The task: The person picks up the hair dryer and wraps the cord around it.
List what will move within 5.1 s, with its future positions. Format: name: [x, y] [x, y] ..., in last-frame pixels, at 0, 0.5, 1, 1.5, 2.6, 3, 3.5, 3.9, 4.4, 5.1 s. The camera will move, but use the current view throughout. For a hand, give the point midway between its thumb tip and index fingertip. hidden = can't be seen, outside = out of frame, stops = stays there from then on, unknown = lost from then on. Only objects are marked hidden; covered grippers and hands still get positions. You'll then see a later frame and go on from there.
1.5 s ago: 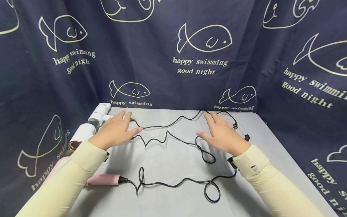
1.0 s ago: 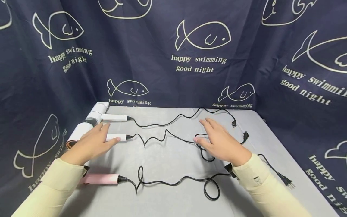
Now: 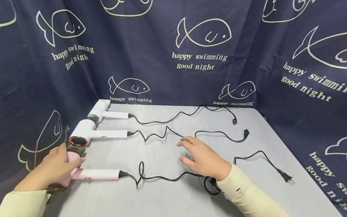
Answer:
pink hair dryer with black cord: [77, 174] [75, 173] [77, 172] [86, 164] [113, 138] [121, 126] [130, 116] [131, 110] stops
left hand: [75, 151] [68, 160] [72, 163] [79, 154] [105, 128] [115, 117] [123, 105] [122, 100] [120, 97] [124, 98]
right hand: [182, 152] [178, 156] [178, 158] [179, 153] [183, 131] [187, 125] [190, 121] [193, 119] stops

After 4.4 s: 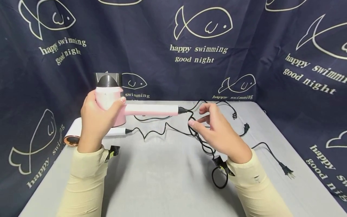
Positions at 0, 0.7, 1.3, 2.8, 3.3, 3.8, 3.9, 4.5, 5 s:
pink hair dryer with black cord: [126, 108] [130, 110] [136, 116] [136, 114] [132, 108] [126, 103] stops
left hand: [116, 95] [120, 96] [128, 100] [129, 97] [124, 94] [116, 91] stops
right hand: [197, 118] [195, 119] [201, 111] [189, 122] [186, 123] [185, 128] [185, 129] [183, 136] [184, 135]

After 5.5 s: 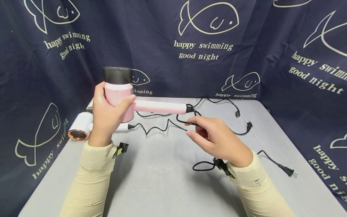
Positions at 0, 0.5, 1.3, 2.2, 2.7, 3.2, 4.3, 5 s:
pink hair dryer with black cord: [135, 104] [139, 109] [144, 115] [145, 115] [144, 115] [143, 113] [137, 104] [136, 101]
left hand: [125, 89] [130, 93] [137, 96] [136, 96] [136, 94] [135, 94] [128, 88] [125, 87]
right hand: [191, 131] [194, 128] [200, 125] [199, 122] [197, 123] [195, 124] [187, 132] [184, 136]

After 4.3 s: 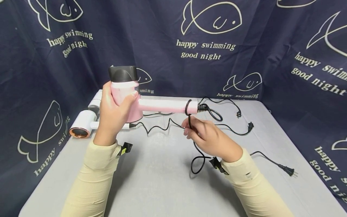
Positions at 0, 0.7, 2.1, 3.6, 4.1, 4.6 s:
pink hair dryer with black cord: [139, 103] [138, 100] [147, 110] [151, 115] [148, 114] [147, 112]
left hand: [131, 87] [127, 85] [141, 94] [146, 96] [142, 94] [139, 93]
right hand: [188, 131] [186, 136] [199, 128] [201, 125] [198, 124] [196, 124]

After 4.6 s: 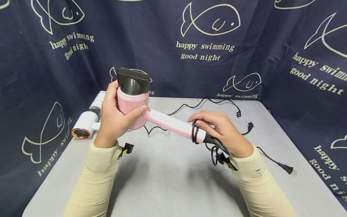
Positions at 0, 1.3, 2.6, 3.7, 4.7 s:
pink hair dryer with black cord: [147, 113] [147, 109] [137, 101] [145, 107] [151, 116]
left hand: [140, 94] [138, 90] [128, 82] [139, 88] [146, 96]
right hand: [196, 123] [191, 130] [187, 140] [193, 135] [199, 133]

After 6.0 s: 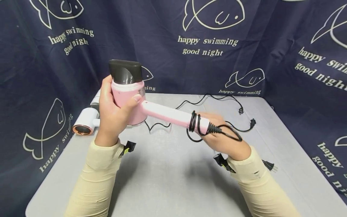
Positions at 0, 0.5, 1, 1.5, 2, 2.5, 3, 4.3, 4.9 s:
pink hair dryer with black cord: [145, 106] [136, 98] [138, 99] [141, 101] [145, 103] [148, 108] [151, 113] [150, 111] [150, 109]
left hand: [134, 84] [126, 79] [129, 81] [132, 82] [137, 85] [143, 89] [145, 91] [140, 89] [138, 89]
right hand: [193, 128] [184, 140] [187, 141] [194, 135] [197, 133] [203, 128] [205, 124] [198, 120] [198, 126]

